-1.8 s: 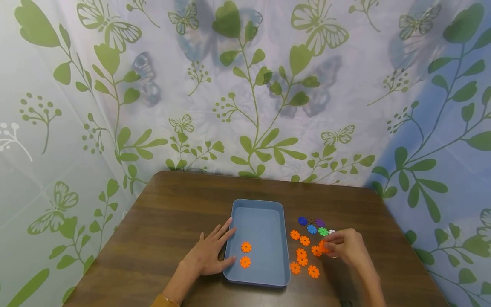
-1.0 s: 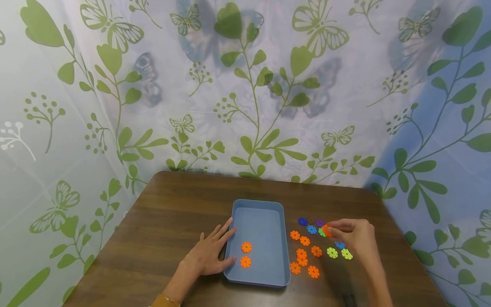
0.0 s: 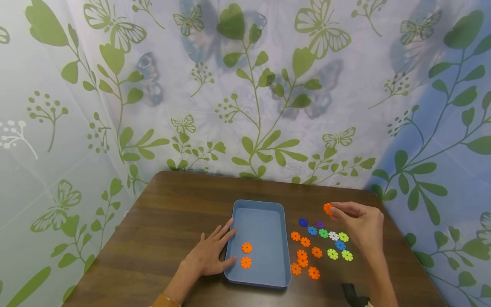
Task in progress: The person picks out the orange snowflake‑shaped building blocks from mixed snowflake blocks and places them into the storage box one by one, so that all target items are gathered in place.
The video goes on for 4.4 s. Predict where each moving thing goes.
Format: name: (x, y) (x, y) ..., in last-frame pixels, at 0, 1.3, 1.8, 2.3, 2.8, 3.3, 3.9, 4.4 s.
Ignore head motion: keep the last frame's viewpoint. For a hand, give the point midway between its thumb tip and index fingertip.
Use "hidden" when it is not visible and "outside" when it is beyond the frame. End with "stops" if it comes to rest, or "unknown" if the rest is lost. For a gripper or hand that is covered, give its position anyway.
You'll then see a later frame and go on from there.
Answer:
orange snowflake block: (328, 209) (290, 194) (267, 204) (252, 213) (246, 219) (241, 223) (244, 229) (246, 233)
right hand: (335, 207) (296, 191) (271, 202) (256, 212) (248, 218) (244, 222) (246, 227) (248, 231)

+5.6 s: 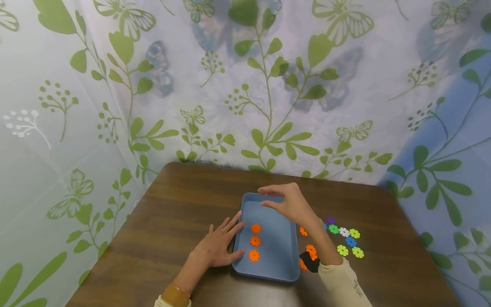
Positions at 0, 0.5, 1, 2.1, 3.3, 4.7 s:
right hand: (264, 199) (296, 196) (317, 209) (336, 244) (332, 249) (335, 251)

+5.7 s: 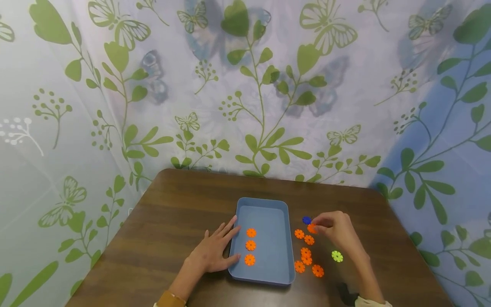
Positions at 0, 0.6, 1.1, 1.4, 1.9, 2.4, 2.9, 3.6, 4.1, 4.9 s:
orange snowflake block: (312, 229) (291, 209) (274, 206) (266, 207) (257, 214) (253, 219) (254, 221) stops
right hand: (317, 229) (296, 209) (279, 204) (270, 206) (261, 212) (258, 217) (257, 220) (256, 220) (255, 219) (260, 198)

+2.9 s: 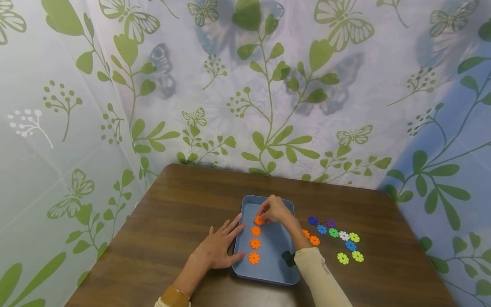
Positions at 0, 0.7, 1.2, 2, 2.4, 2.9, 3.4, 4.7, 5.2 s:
right hand: (263, 219) (261, 219) (260, 218) (267, 197) (293, 195) (324, 214) (331, 248) (328, 276) (330, 276)

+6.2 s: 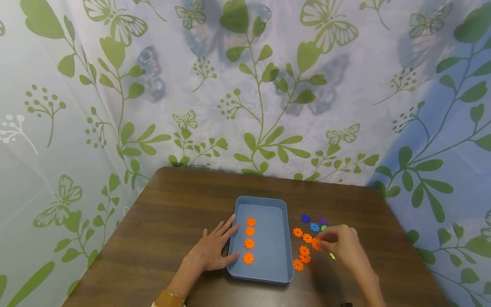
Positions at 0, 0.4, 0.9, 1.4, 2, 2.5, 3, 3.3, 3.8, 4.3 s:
orange snowflake block: (317, 244) (306, 223) (281, 205) (267, 195) (257, 199) (253, 206) (253, 211) stops
right hand: (322, 244) (311, 224) (286, 204) (271, 195) (261, 198) (258, 205) (258, 210) stops

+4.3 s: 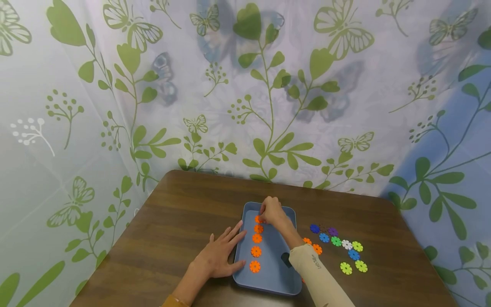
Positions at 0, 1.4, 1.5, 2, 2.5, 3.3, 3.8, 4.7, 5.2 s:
orange snowflake block: (317, 249) (317, 249) (317, 249) (317, 249) (317, 249) (317, 248) (317, 249) (322, 250) (327, 247)
right hand: (264, 218) (303, 210) (310, 214) (330, 237) (328, 249) (321, 250) (323, 251) (329, 250) (334, 248)

